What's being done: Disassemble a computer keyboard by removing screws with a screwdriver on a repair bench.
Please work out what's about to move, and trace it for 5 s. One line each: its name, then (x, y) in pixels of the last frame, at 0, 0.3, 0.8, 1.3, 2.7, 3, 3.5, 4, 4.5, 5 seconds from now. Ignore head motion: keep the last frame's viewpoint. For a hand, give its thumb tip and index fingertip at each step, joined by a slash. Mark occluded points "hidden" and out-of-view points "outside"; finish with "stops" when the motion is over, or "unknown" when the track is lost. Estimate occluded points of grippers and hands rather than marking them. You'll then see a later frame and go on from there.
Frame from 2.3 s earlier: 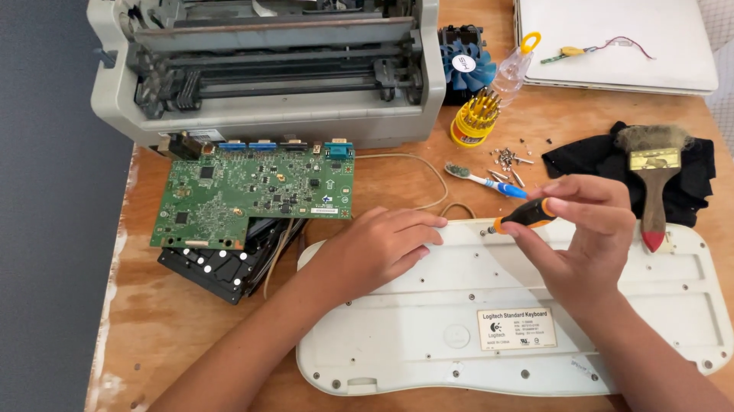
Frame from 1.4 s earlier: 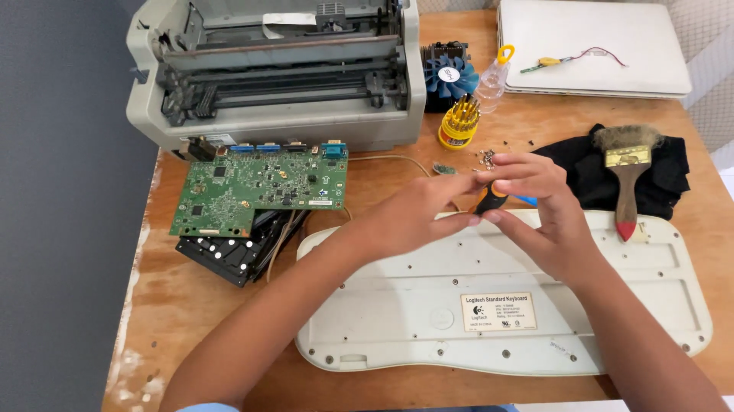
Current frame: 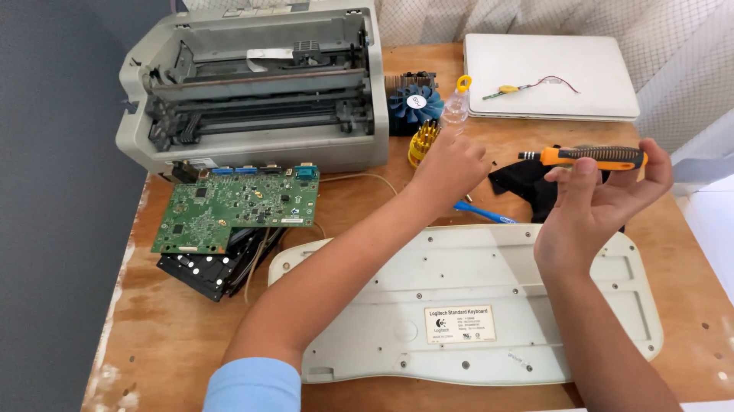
orange and black screwdriver: (585, 157) (583, 159) (576, 160) (577, 162) (572, 158) (574, 159) (566, 164) (511, 177) (510, 184) (495, 184)
small metal screwdriver bit: hidden hidden hidden hidden (476, 144) (479, 147) (489, 161) (453, 186) (447, 172) (433, 178)
left hand: (460, 162)/(470, 174) (454, 160)/(470, 170) (430, 182)/(451, 181) (464, 169)/(473, 173) (475, 144)/(489, 142) (472, 143)/(490, 144) (481, 169)/(496, 158) (454, 180)/(462, 174) (435, 166)/(442, 157) (445, 187)/(447, 172)
right hand: (592, 156)/(642, 147) (590, 161)/(638, 148) (580, 161)/(626, 148) (577, 163)/(623, 149) (574, 160)/(617, 149) (575, 160)/(618, 150) (562, 164)/(611, 154) (503, 186)/(543, 160) (508, 186)/(555, 175) (491, 192)/(529, 177)

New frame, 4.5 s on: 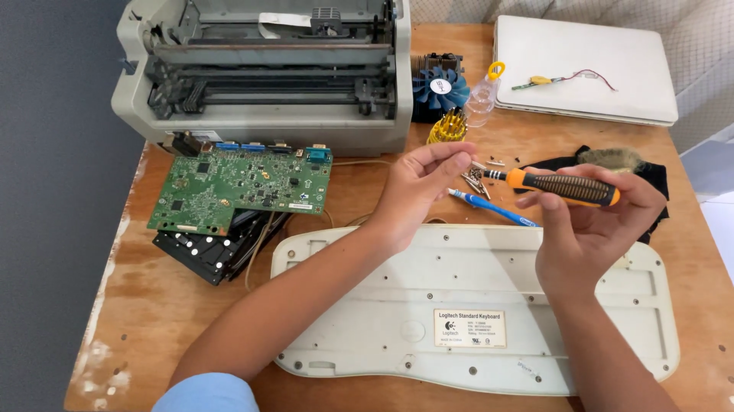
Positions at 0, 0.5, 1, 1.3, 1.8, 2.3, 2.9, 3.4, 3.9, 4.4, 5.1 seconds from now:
orange and black screwdriver: (555, 187) (535, 185) (540, 188) (544, 190) (490, 191) (477, 197) (468, 214) (461, 205) (463, 217) (461, 214) (461, 207)
small metal screwdriver bit: (478, 166) (464, 173) (459, 198) (456, 212) (452, 236) (441, 228) (437, 229) hidden hidden hidden hidden
left hand: (467, 159)/(474, 149) (476, 183)/(479, 167) (467, 174)/(471, 172) (469, 178)/(474, 177) (438, 243)/(441, 219) (427, 235)/(432, 226) (426, 236)/(430, 226) (451, 227)/(468, 190) (466, 233)/(453, 216) (466, 230)/(453, 212) (461, 230)/(454, 205)
right hand: (552, 189)/(610, 182) (528, 193)/(578, 181) (545, 188)/(571, 179) (546, 190)/(577, 181) (488, 199)/(522, 161) (472, 217)/(507, 182) (454, 231)/(489, 207) (462, 218)/(473, 196) (459, 224)/(466, 208) (453, 223)/(459, 201) (467, 218)/(453, 185)

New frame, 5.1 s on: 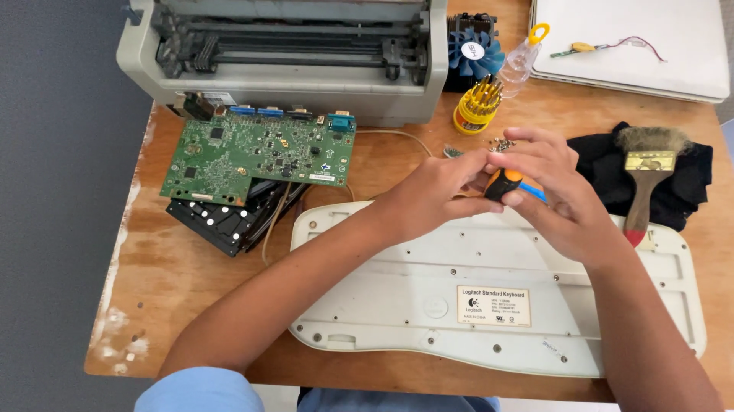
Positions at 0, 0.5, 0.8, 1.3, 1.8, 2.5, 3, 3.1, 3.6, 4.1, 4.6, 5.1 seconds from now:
orange and black screwdriver: (501, 185) (496, 186) (511, 177) (512, 185) (503, 183) (499, 181) (503, 191) (504, 188) (507, 188) (510, 201) (498, 183) (511, 173)
left hand: (500, 210)/(493, 183) (502, 205)/(488, 181) (492, 201)/(510, 159) (502, 208)/(516, 168) (498, 212)/(494, 178) (510, 207)/(487, 178) (495, 213)/(506, 183) (497, 214)/(505, 181) (512, 212)/(492, 189) (510, 217)/(506, 198) (504, 207)/(506, 181) (493, 193)/(514, 143)
right hand: (507, 197)/(493, 162) (486, 198)/(491, 172) (515, 186)/(508, 157) (491, 200)/(525, 169) (498, 193)/(519, 170) (497, 191)/(506, 163) (515, 197)/(499, 170) (517, 196)/(500, 168) (502, 195)/(517, 171) (508, 186)/(531, 159) (492, 176)/(527, 166) (497, 184)/(522, 177)

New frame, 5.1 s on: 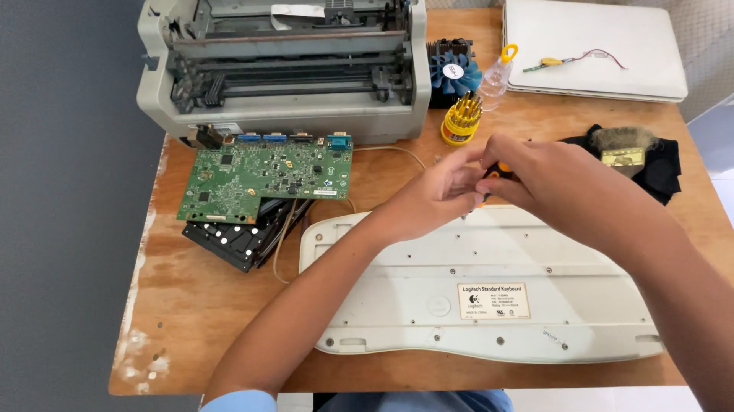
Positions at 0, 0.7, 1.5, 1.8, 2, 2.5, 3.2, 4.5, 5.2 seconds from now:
orange and black screwdriver: (495, 176) (496, 184) (482, 191) (494, 195) (491, 190) (476, 187) (548, 157) (511, 186) (486, 191)
left hand: (481, 195)/(495, 150) (493, 210)/(466, 174) (479, 213)/(466, 174) (493, 219)/(468, 180) (493, 214)/(465, 180) (488, 210)/(483, 147) (458, 213)/(463, 211) (457, 222)/(461, 213) (479, 208)/(491, 145)
right hand: (483, 187)/(505, 179) (485, 190)/(518, 190) (487, 194)/(502, 199) (510, 195)/(493, 195) (514, 196)/(492, 192) (487, 201)/(468, 183) (550, 167)/(557, 141) (515, 189)/(531, 159) (470, 204)/(478, 175)

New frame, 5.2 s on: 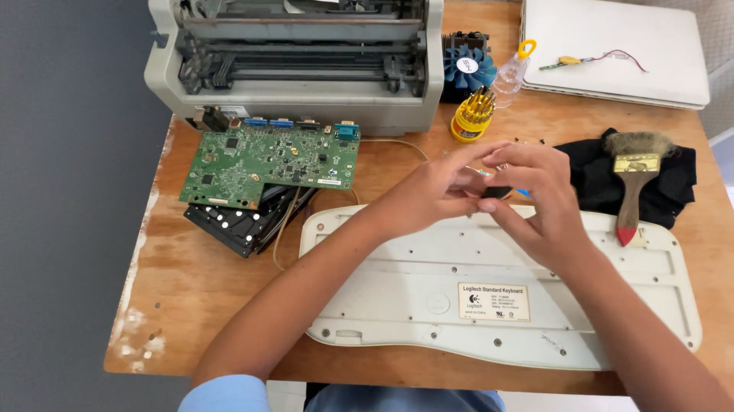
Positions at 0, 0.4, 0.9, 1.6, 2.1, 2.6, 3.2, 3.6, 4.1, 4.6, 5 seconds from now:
orange and black screwdriver: (495, 191) (501, 187) (498, 187) (506, 194) (501, 184) (501, 181) (577, 141) (584, 135) (677, 114) (646, 196) (640, 196)
small metal screwdriver bit: hidden hidden hidden hidden hidden hidden (514, 172) (524, 164) (584, 128) (583, 217) (580, 217)
left hand: (487, 209)/(504, 144) (496, 211)/(486, 154) (494, 208)/(505, 143) (499, 213)/(479, 174) (502, 210)/(489, 152) (505, 204)/(487, 146) (478, 209)/(476, 210) (457, 147)/(468, 156) (500, 273)/(515, 222) (495, 289)/(515, 227) (495, 289)/(514, 226)
right hand: (478, 204)/(488, 175) (483, 201)/(489, 166) (510, 190)/(489, 173) (485, 209)/(504, 163) (486, 193)/(511, 174) (491, 196)/(499, 149) (591, 140)/(620, 112) (601, 132)/(631, 107) (719, 109)/outside (658, 184)/(692, 178) (651, 182)/(682, 177)

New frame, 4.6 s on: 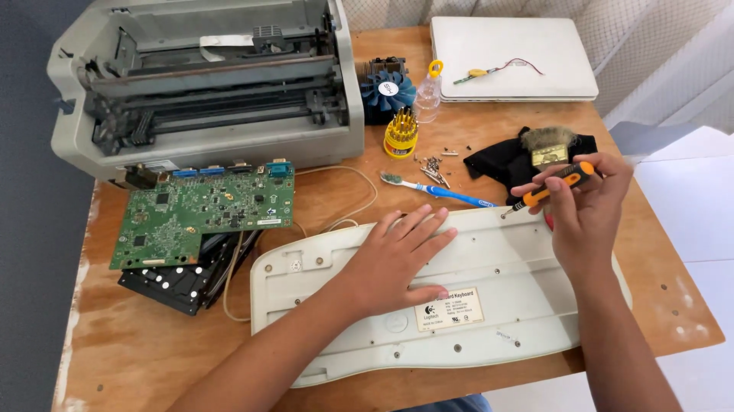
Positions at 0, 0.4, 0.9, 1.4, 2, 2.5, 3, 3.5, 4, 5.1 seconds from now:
orange and black screwdriver: (553, 187) (548, 186) (536, 189) (546, 185) (540, 190) (539, 190) (543, 182) (545, 188) stops
left hand: (446, 294)/(453, 232) (445, 294)/(452, 231) (444, 287)/(453, 232) (526, 206)/(538, 186) (532, 212)/(527, 196) (533, 212)/(533, 186) (529, 200)/(543, 170) (537, 205)/(531, 193) (542, 201)/(522, 191) (534, 209)/(535, 189)
right hand: (559, 175)/(583, 165) (554, 173)/(576, 165) (533, 187)/(552, 164) (542, 194)/(565, 172) (545, 193)/(555, 174) (533, 189)/(552, 175) (546, 189)/(546, 161) (534, 191)/(566, 176) (536, 196)/(555, 172) (538, 197)/(561, 177)

